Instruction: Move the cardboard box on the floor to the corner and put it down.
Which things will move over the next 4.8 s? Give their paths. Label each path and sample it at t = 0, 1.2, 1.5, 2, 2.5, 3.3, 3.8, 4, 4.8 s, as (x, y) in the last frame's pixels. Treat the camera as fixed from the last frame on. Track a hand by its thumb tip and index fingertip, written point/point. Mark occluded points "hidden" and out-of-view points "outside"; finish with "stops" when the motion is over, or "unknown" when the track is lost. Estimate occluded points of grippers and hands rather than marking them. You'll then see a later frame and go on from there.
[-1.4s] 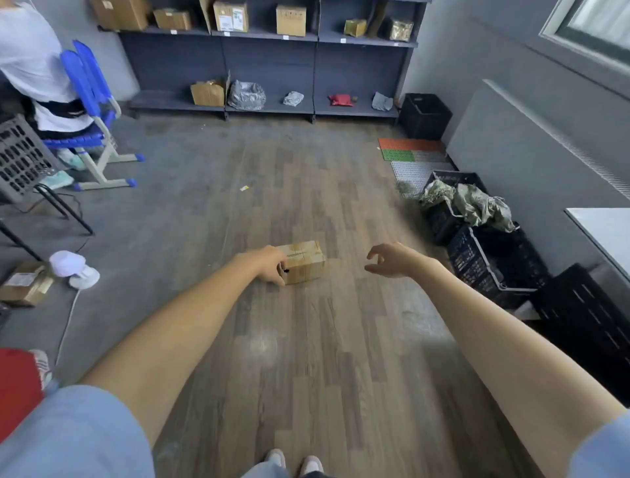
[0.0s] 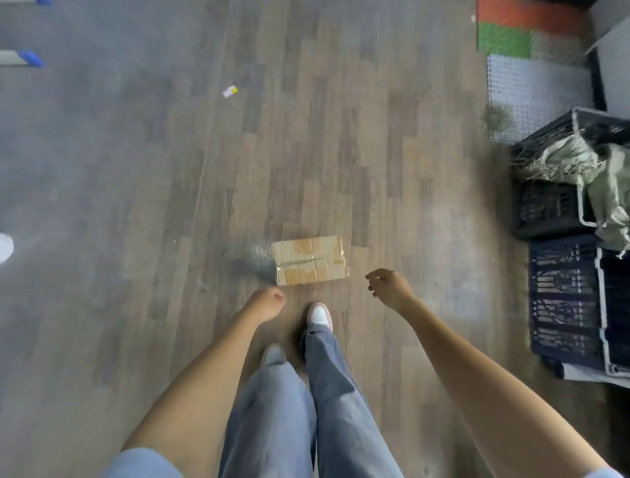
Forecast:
small cardboard box with a corner hole: (310, 260) (305, 230) (335, 97) outside outside outside outside outside (572, 105)
left hand: (280, 298)/(282, 304) (266, 202)/(255, 228) (277, 51)/(266, 86) unknown
right hand: (371, 279)/(365, 279) (346, 210)/(348, 223) (399, 65)/(401, 99) unknown

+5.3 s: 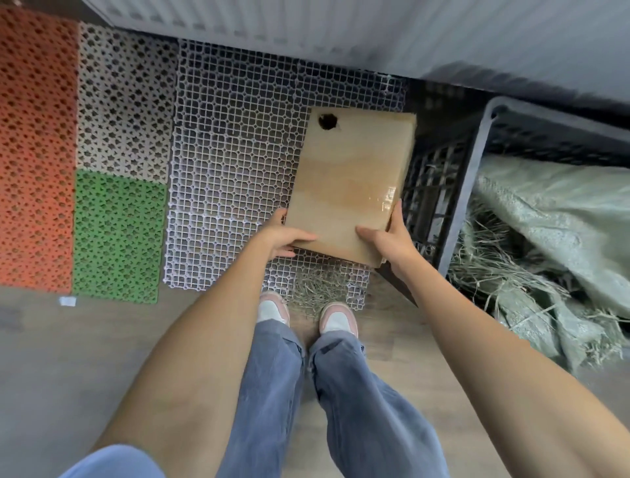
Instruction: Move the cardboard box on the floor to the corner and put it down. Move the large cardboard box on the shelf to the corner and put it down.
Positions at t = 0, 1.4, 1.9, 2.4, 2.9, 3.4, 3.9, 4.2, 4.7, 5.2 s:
small cardboard box with a corner hole: (351, 184) (371, 177) stops

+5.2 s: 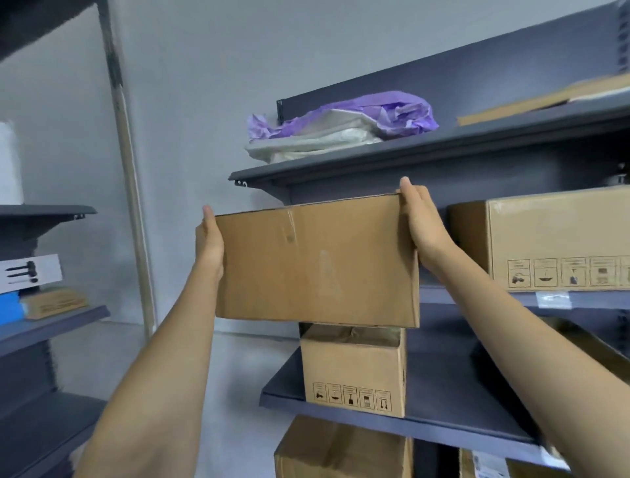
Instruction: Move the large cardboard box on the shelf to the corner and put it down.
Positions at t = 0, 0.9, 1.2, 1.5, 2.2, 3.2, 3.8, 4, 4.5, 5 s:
large cardboard box with black handwriting: (317, 261) (321, 292) (325, 294) (328, 302) (371, 396) hidden hidden hidden hidden hidden
left hand: (202, 206)/(211, 217) (240, 282)/(239, 308) (250, 258)/(237, 277) (247, 249)/(249, 275) (272, 363)/(270, 364) unknown
right hand: (402, 178)/(392, 192) (403, 260)/(409, 250) (394, 236)/(400, 245) (383, 220)/(389, 237) (439, 340)/(455, 303) unknown

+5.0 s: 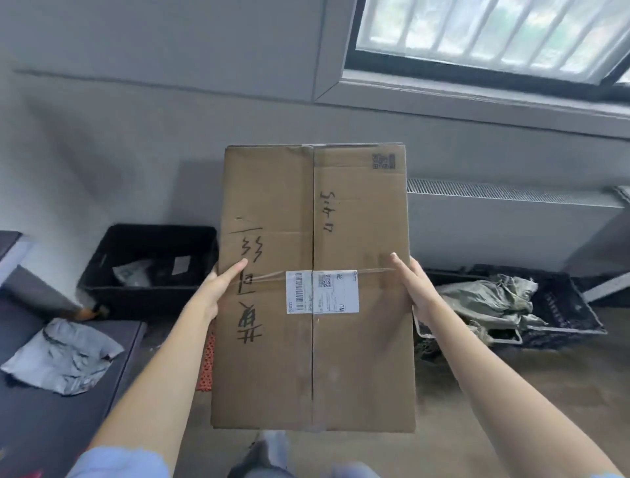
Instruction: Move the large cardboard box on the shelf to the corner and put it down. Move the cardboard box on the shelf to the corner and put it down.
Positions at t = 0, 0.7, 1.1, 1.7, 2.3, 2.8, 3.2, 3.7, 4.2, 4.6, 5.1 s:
large cardboard box with black handwriting: (314, 288) (312, 317) (323, 326) (331, 322) stops
left hand: (247, 257)/(236, 258) (288, 296)/(273, 304) (300, 307)/(291, 310) (318, 298)/(313, 294) (285, 364)/(279, 363) unknown
right hand: (388, 254)/(385, 251) (354, 293)/(359, 295) (357, 308)/(361, 306) (350, 290)/(350, 288) (298, 283)/(293, 288) outside unknown

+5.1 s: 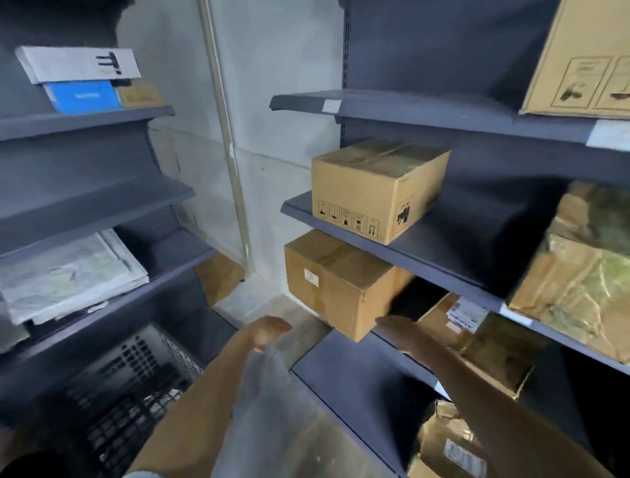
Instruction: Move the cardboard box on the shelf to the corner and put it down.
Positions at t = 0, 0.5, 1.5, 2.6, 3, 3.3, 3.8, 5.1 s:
medium cardboard box with a slanted white label: (343, 281) (331, 279) (332, 301) (334, 309) (321, 369) (341, 460) outside hidden

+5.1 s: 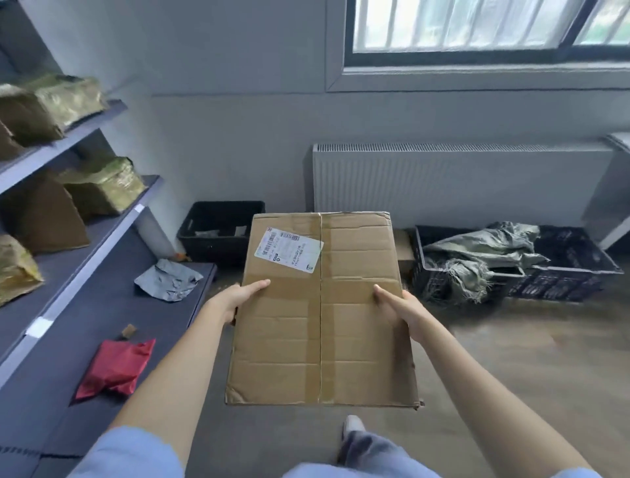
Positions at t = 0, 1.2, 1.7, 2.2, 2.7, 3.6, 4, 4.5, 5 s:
medium cardboard box with a slanted white label: (321, 307) (299, 279) (301, 258) (300, 259) (300, 259) hidden hidden hidden hidden
left hand: (271, 276)/(248, 283) (269, 237)/(266, 244) (278, 231)/(276, 235) (271, 220)/(272, 226) (212, 191)/(216, 196) outside outside outside outside
right hand: (371, 285)/(376, 289) (313, 242)/(316, 246) (313, 230)/(317, 234) (286, 215)/(287, 220) (242, 158)/(243, 168) outside outside outside outside

